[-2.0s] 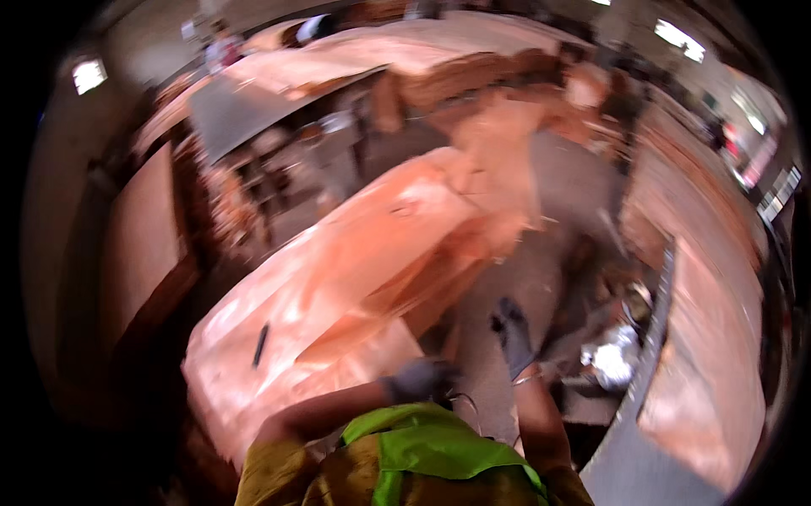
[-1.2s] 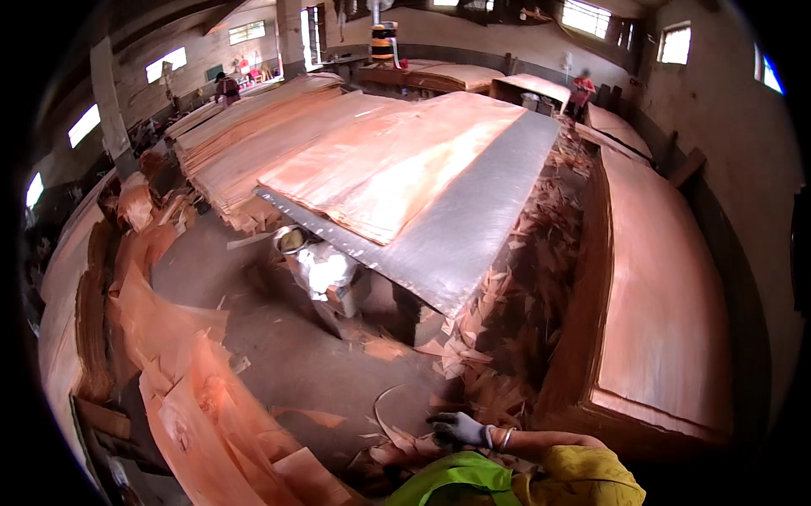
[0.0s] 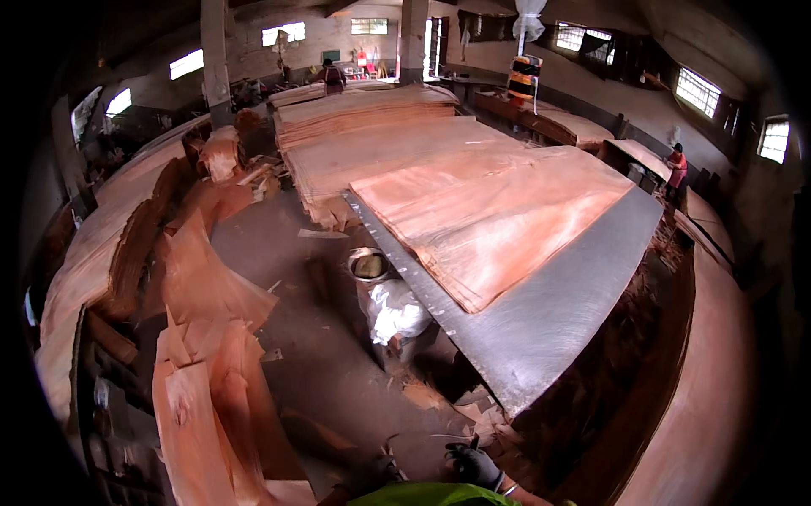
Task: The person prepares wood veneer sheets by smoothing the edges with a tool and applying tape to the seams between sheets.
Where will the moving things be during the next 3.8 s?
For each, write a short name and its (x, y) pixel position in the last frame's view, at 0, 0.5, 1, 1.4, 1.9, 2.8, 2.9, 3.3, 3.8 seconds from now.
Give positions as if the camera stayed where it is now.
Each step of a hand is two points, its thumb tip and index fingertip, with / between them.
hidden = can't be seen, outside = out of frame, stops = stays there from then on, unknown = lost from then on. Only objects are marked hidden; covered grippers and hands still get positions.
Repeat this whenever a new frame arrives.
small dark knife: (474, 444) (405, 313) (389, 229) (410, 226) (392, 206) stops
thin veneer sheet with a ragged end: (488, 218) (488, 218) (488, 218) (488, 218) (473, 202) (469, 197) (467, 195) (472, 198) (477, 211)
left hand: (396, 473)/(390, 470) (305, 373)/(303, 368) (274, 282)/(277, 283) (278, 237)/(281, 237) (335, 185)/(337, 189) (390, 158)/(392, 163) (381, 157)/(382, 162) (368, 178)/(365, 182) (374, 176)/(378, 173)
right hand: (456, 463)/(450, 454) (393, 324)/(385, 314) (386, 215)/(387, 220) (402, 218)/(399, 225) (386, 203)/(389, 206) (392, 206)/(400, 204) stops

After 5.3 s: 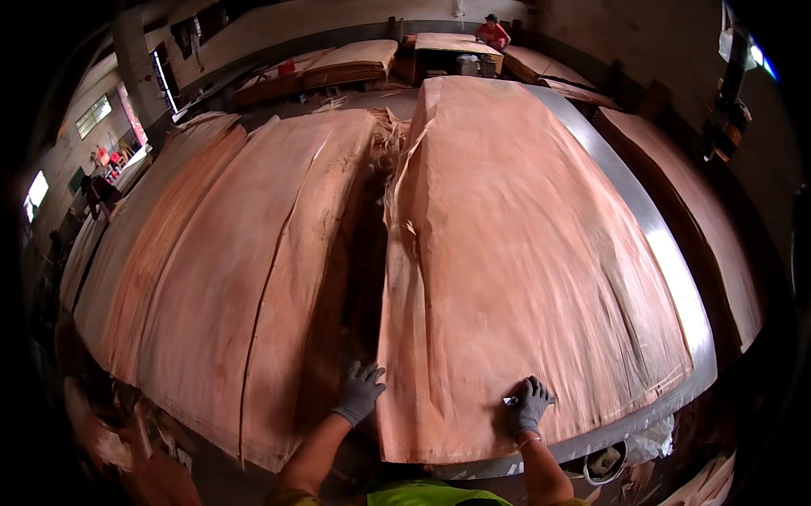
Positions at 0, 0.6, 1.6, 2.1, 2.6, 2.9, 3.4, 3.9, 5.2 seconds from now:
long bamboo stick: (269, 278) (269, 278) (269, 278) (226, 277) (268, 310) (429, 322) (561, 324) hidden (551, 305)
small dark knife: (517, 400) (518, 396) hidden hidden outside outside outside hidden hidden
thin stack of veneer sheets: (520, 278) (520, 278) (520, 278) (520, 278) (520, 278) (520, 278) (520, 278) (520, 278) (513, 296)
left hand: (381, 387)/(381, 386) (352, 452)/(348, 439) (255, 439)/(244, 431) (253, 430)/(248, 426) (282, 466)/(280, 457) (398, 462)/(398, 466) (539, 444)/(542, 439) (421, 454)/(422, 454) (371, 433)/(369, 428)
right hand: (522, 393)/(526, 382) (519, 391)/(523, 381) (459, 475)/(469, 473) outside outside outside outside (545, 418)/(540, 416) (590, 413)/(584, 417)

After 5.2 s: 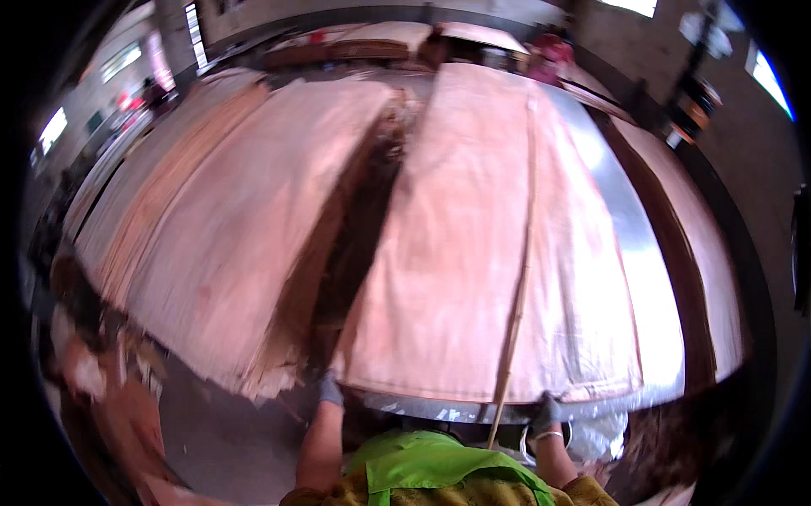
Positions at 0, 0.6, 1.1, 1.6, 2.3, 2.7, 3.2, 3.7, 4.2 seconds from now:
long bamboo stick: (526, 259) (526, 259) (526, 259) (526, 259) (512, 279) (503, 275) (507, 265) (543, 292) (487, 419)
small dark knife: hidden (516, 412) (500, 410) (548, 424) (629, 375) (635, 356) (634, 364) (600, 350) (588, 365)
thin veneer sheet with a ragged end: (488, 240) (490, 259) (490, 266) (506, 277) (498, 274) (503, 274) (509, 268) (519, 278) (530, 291)
thin stack of veneer sheets: (488, 259) (497, 279) (508, 286) (563, 328) stops
left hand: (326, 363)/(327, 361) (337, 369)/(346, 371) (330, 355)/(339, 355) (383, 430)/(389, 436) (460, 416)/(458, 407) (451, 402)/(450, 388) (443, 400)/(445, 389) (494, 432)/(498, 395) (532, 372)/(524, 366)
right hand: (548, 396)/(541, 398) (503, 407)/(502, 414) (484, 404)/(479, 413) (542, 431)/(542, 422) (619, 384)/(616, 385) (631, 359)/(628, 359) (629, 369)/(628, 378) (595, 356)/(593, 358) (580, 370)/(572, 374)

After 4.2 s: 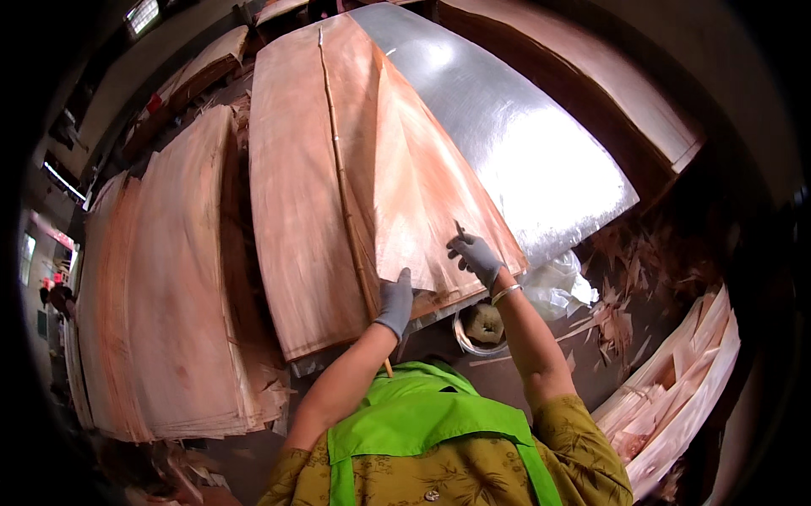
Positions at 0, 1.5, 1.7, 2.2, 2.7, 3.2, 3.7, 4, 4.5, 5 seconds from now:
small dark knife: (460, 231) (364, 238) (377, 239) (372, 223) (369, 284) (368, 290) (372, 285) (380, 280) (372, 298) (371, 287)
thin veneer sheet with a ragged end: (405, 190) (358, 182) (360, 180) (354, 183) stops
left hand: (403, 270)/(398, 267) (278, 287)/(280, 283) (263, 296)/(274, 306) (262, 314)/(270, 324) (262, 309)/(272, 321) (264, 307)/(271, 320) (263, 305)/(271, 311) (262, 304)/(268, 318) (264, 303)/(269, 320) (276, 301)/(278, 294)
right hand: (452, 241)/(449, 249) (373, 249)/(364, 239) (381, 249)/(369, 244) (372, 233)/(369, 228) (378, 280)/(369, 279) (368, 296)/(369, 293) (373, 291)/(371, 291) (380, 283)/(377, 283) (374, 301)/(373, 293) (371, 293)/(376, 288)

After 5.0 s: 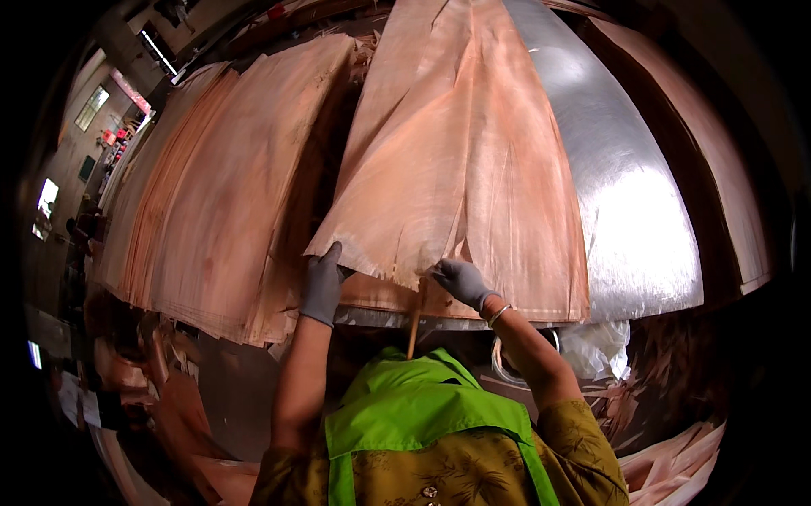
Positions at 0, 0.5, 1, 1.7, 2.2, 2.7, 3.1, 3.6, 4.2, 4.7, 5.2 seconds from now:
long bamboo stick: (416, 324) (416, 324) (416, 324) (416, 324) (416, 324) (422, 315) (426, 310) (423, 272) (414, 295) (407, 312) (421, 318)
small dark knife: (436, 269) (473, 253) (456, 241) (462, 262) (496, 198) (529, 209) (539, 195) (439, 153) (374, 223) (457, 221) (496, 229)
thin veneer sheet with a ragged end: (463, 164) (460, 165) (467, 167) (463, 169) (462, 137) (458, 138) (472, 131) (420, 107) (379, 123) (403, 144) (448, 135)
left hand: (338, 244)/(343, 237) (328, 244)/(333, 237) (328, 226)/(330, 253) (319, 230)/(325, 252) (450, 259)/(446, 252) (434, 329)/(426, 324) (427, 338)/(425, 336) (422, 318)/(424, 316) (375, 327)/(381, 326) (412, 333)/(419, 335) (395, 313)/(394, 313)
right hand: (434, 275)/(440, 272) (461, 254)/(454, 254) (448, 251)/(445, 246) (453, 276)/(449, 277) (491, 225)/(480, 206) (518, 216)/(514, 216) (537, 198)/(526, 212) (434, 167)/(429, 150) (379, 229)/(379, 220) (445, 206)/(440, 207) (484, 227)/(487, 234)

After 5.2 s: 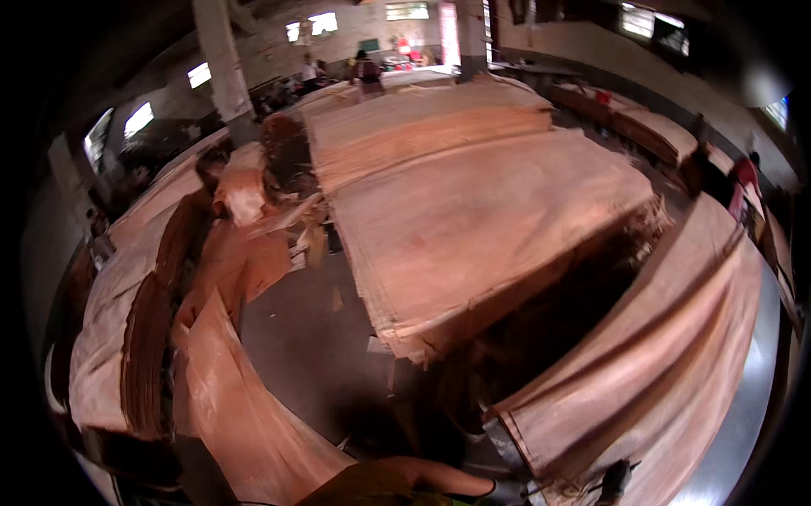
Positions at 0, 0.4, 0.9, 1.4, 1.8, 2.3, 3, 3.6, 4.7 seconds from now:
long bamboo stick: (539, 491) (536, 489) (532, 485) (528, 481) (549, 469) (513, 458) (533, 465) stops
small dark knife: (623, 471) (625, 463) (628, 450) (630, 435) (615, 471) (618, 474) (616, 475) (604, 482) (606, 481)
thin veneer sheet with a ragged end: (672, 379) (662, 352) (659, 365) (662, 419) (665, 428) (657, 422) (665, 419) (657, 420) (653, 426)
left hand: (524, 468)/(523, 466) (527, 453)/(526, 440) (547, 463)/(549, 433) (560, 473)/(562, 438) (566, 459)/(566, 457) (531, 444)/(533, 432) (621, 433)/(627, 435) (635, 416)/(641, 418) (607, 443)/(608, 441)
right hand: (621, 463)/(615, 467) (635, 449)/(629, 448) (647, 439)/(643, 443) (624, 436)/(617, 431) (607, 470)/(601, 466) (613, 467)/(605, 472) (605, 475)/(608, 471) (598, 480)/(600, 478) (597, 479)/(598, 476)

